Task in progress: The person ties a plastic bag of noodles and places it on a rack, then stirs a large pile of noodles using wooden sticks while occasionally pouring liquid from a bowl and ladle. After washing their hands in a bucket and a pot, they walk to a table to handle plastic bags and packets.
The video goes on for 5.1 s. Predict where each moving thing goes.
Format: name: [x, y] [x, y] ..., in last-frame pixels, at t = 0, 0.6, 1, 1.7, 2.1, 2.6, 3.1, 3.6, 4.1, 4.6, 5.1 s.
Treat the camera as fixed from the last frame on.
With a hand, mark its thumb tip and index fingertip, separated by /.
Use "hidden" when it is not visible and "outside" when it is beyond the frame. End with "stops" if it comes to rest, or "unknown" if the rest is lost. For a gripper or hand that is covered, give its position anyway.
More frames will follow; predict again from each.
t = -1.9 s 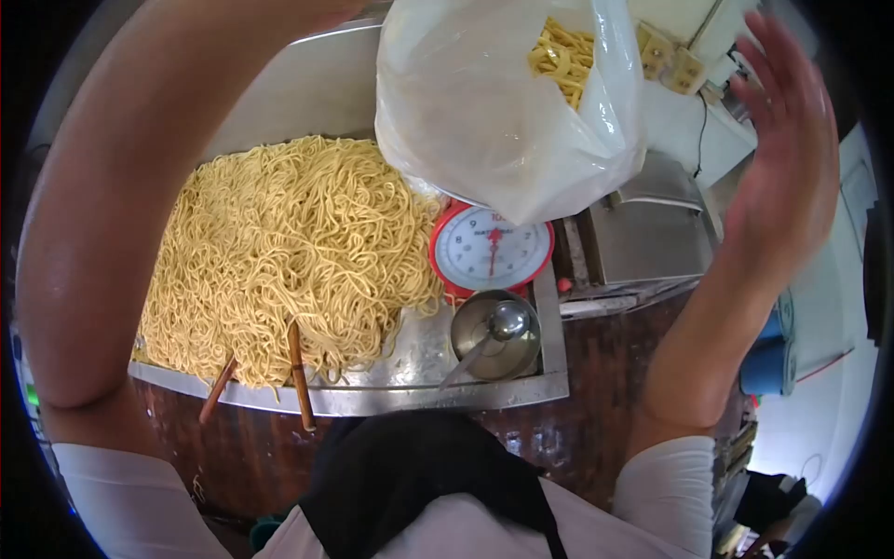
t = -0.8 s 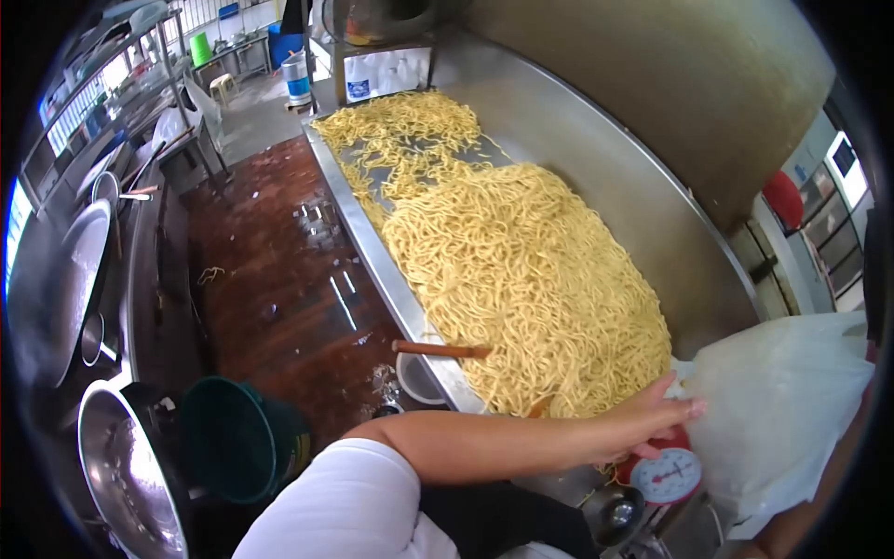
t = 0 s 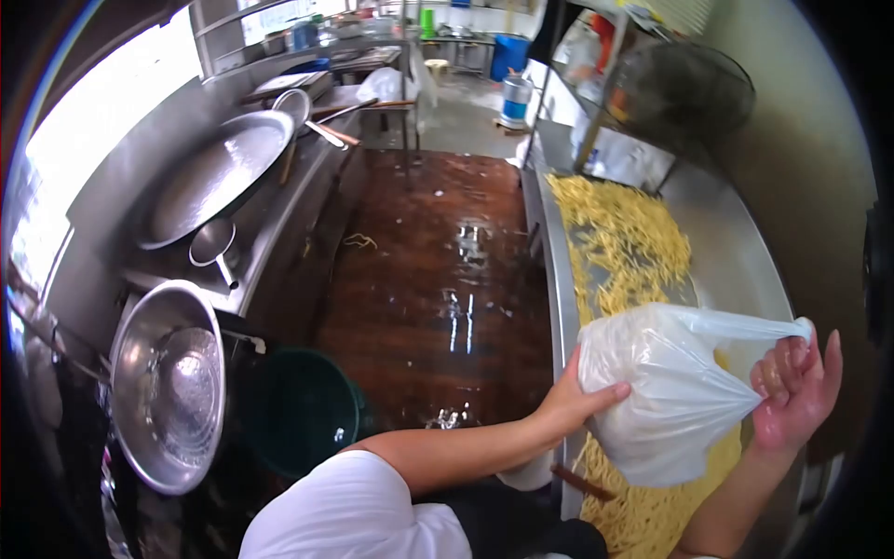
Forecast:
white plastic bag of noodles: [664, 394] [593, 245] [591, 252] [595, 268] [601, 260] [608, 276] [597, 269] [594, 267] [596, 255] [598, 275] [599, 265]
left hand: [626, 383]/[604, 340] [624, 263]/[641, 215] [635, 244]/[640, 240] [621, 258]/[628, 250] [610, 247]/[608, 243] [630, 225]/[640, 222] [637, 260]/[649, 253] [619, 256]/[625, 255] [633, 246]/[644, 236] [627, 257]/[639, 242] [619, 257]/[641, 241]
right hand: [836, 321]/[802, 351] [675, 223]/[661, 228] [650, 228]/[646, 214] [634, 249]/[633, 260] [644, 228]/[640, 250] [618, 280]/[622, 290] [645, 268]/[641, 269] [632, 274]/[626, 282] [644, 244]/[640, 238] [636, 288]/[638, 282] [634, 253]/[635, 256]

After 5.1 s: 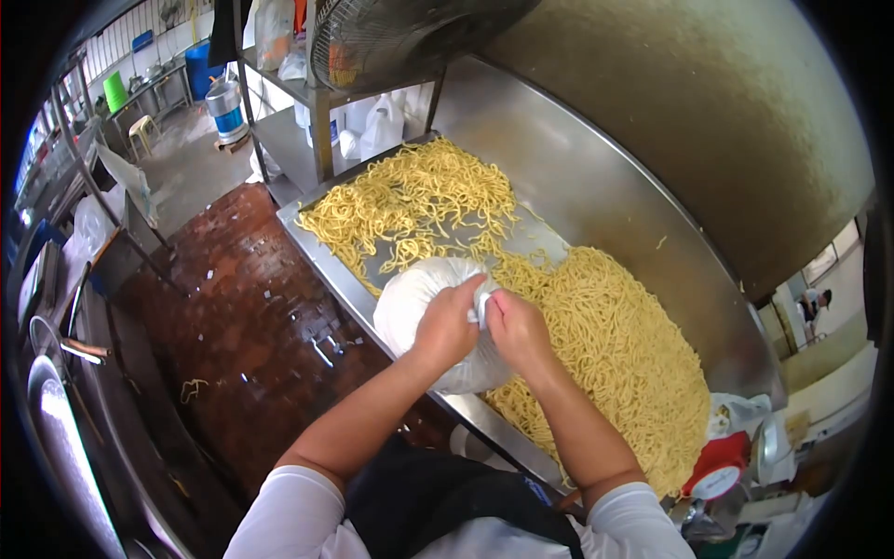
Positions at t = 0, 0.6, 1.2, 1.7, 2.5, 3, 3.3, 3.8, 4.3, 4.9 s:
white plastic bag of noodles: [440, 321] [458, 325] [439, 320] [441, 322] [433, 327] [444, 323] [432, 351] outside hidden hidden
left hand: [467, 318]/[485, 281] [426, 302]/[441, 282] [469, 313]/[479, 280] [468, 315]/[473, 305] [364, 339]/[355, 321] outside outside outside unknown
right hand: [486, 307]/[487, 304] [492, 319]/[501, 331] [482, 308]/[478, 304] [477, 297]/[470, 297] [458, 325]/[470, 316] [451, 306]/[462, 299] [449, 352]/[456, 339] outside unknown

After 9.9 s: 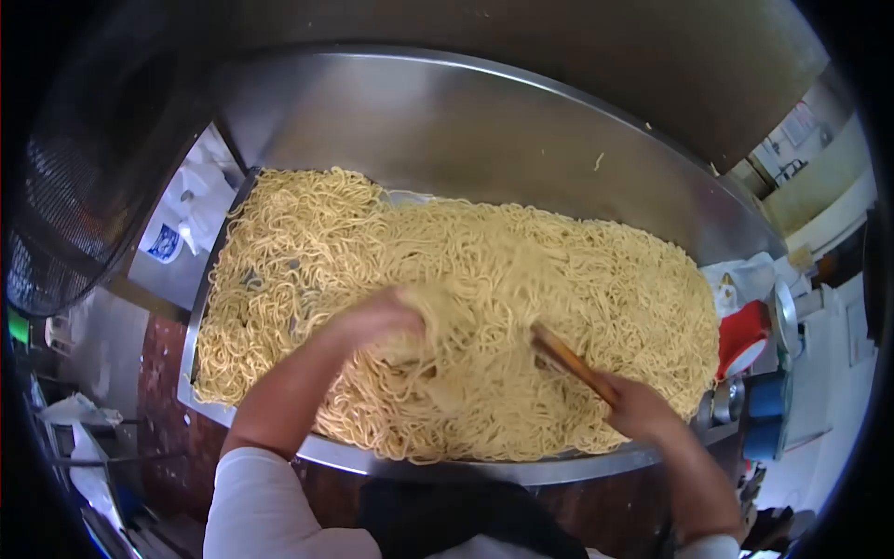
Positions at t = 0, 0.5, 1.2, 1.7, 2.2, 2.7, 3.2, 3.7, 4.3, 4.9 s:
long wooden stick: [573, 369] [605, 430] [646, 433] [561, 331] [502, 351] [626, 406] [602, 406] [457, 304] stops
long wooden stick: [576, 361] [624, 415] [671, 401] [567, 319] [505, 340] [623, 394] [601, 397] [462, 306] stops
large pile of yellow noodles: [454, 321] [449, 329] [484, 329] [444, 318] [449, 315] [509, 355] [503, 338] [449, 317] [435, 327] [452, 324]
left hand: [412, 318]/[408, 303] [321, 283]/[301, 260] [299, 262]/[282, 230] [395, 295]/[385, 277] [431, 360]/[432, 335] outside/[449, 21] [475, 236]/[468, 239] [458, 375]/[449, 358] [328, 333]/[336, 373] [204, 266]/[218, 299]
right hand: [617, 413]/[602, 378] [664, 474]/[662, 466] [731, 498]/[726, 477] [642, 380]/[624, 332] [549, 421]/[554, 388] [685, 472]/[687, 436] [653, 466]/[655, 432] [458, 364]/[454, 364] [476, 333]/[461, 347] [520, 323]/[507, 326]

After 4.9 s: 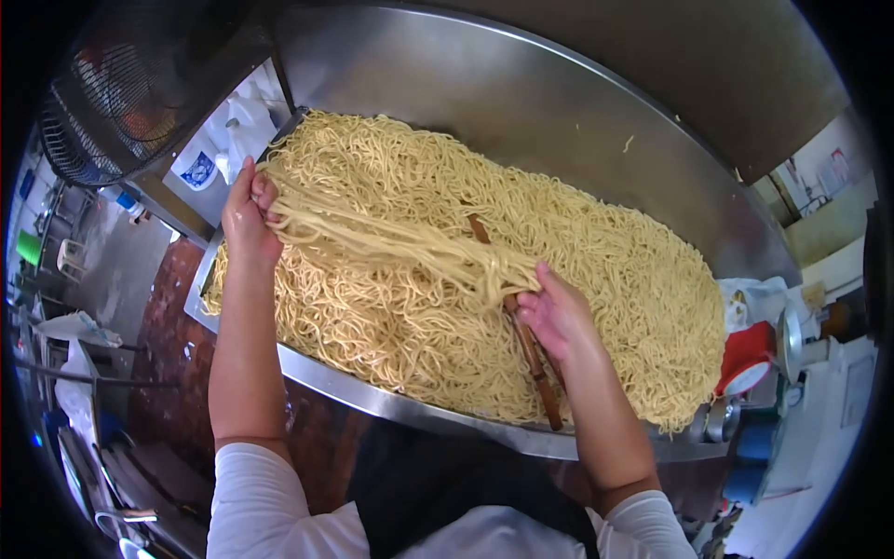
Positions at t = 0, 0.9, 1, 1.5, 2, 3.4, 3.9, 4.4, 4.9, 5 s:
long wooden stick: [528, 349] [594, 344] [543, 302] [652, 311] [563, 304] [697, 339] [734, 413] [701, 318] [713, 379] [687, 339]
long wooden stick: [539, 349] [593, 326] [543, 287] [661, 296] [563, 287] [704, 333] [736, 401] [705, 310] [711, 369] [686, 326]
large pile of yellow noodles: [468, 273] [451, 268] [447, 261] [478, 263] [442, 253] [579, 291] [583, 302] [645, 315] [560, 299] [584, 302]
left hand: [250, 158]/[256, 189] [361, 307]/[357, 296] [333, 294]/[327, 285] [495, 253]/[486, 226] [405, 229]/[403, 210] [527, 305]/[529, 275] [616, 241]/[599, 213] [629, 212]/[611, 193] [580, 310]/[553, 282] [526, 274]/[497, 246]
right hand: [534, 266]/[522, 269] [693, 397]/[677, 368] [634, 355]/[611, 325] [735, 421]/[728, 383] [637, 376]/[628, 340] [703, 368]/[699, 361] [766, 456]/[760, 434] [713, 349]/[706, 331] [754, 412]/[744, 394] [707, 371]/[696, 350]

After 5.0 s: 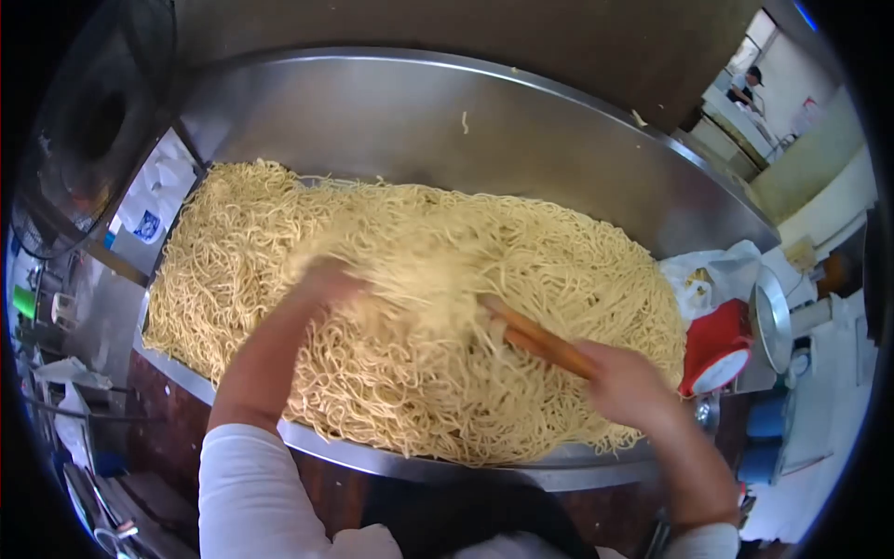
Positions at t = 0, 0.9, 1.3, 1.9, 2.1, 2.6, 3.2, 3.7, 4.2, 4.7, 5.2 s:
long wooden stick: [542, 352] [695, 438] [700, 404] [729, 449] [750, 413] [622, 325] [645, 345] [531, 287] [614, 335] [483, 444] [561, 441]
long wooden stick: [539, 334] [699, 425] [706, 400] [737, 444] [758, 408] [628, 322] [655, 347] [697, 348] [693, 385] [712, 427] [744, 381]
large pile of yellow noodles: [419, 314] [548, 340] [606, 357] [542, 341] [534, 330] [551, 332] [550, 336] [557, 343] [570, 344] [561, 345] [614, 369]
left hand: [374, 289]/[354, 265] [651, 282]/[636, 252] [637, 397]/[636, 383] [587, 229]/[559, 191] [609, 294]/[589, 278] [496, 234]/[461, 206] [673, 378]/[653, 368] [516, 307]/[482, 312] [622, 343]/[598, 351] [453, 513]/[433, 526] [552, 477]/[521, 477]
right hand: [595, 393]/[578, 363] [734, 483]/[732, 461] [710, 426]/[706, 402] [770, 500]/[773, 474] [789, 485]/[796, 455] [657, 359]/[640, 329] [674, 438]/[687, 401] [719, 365]/[712, 360] [699, 417]/[685, 415] [753, 452]/[745, 448] [778, 395]/[775, 380]

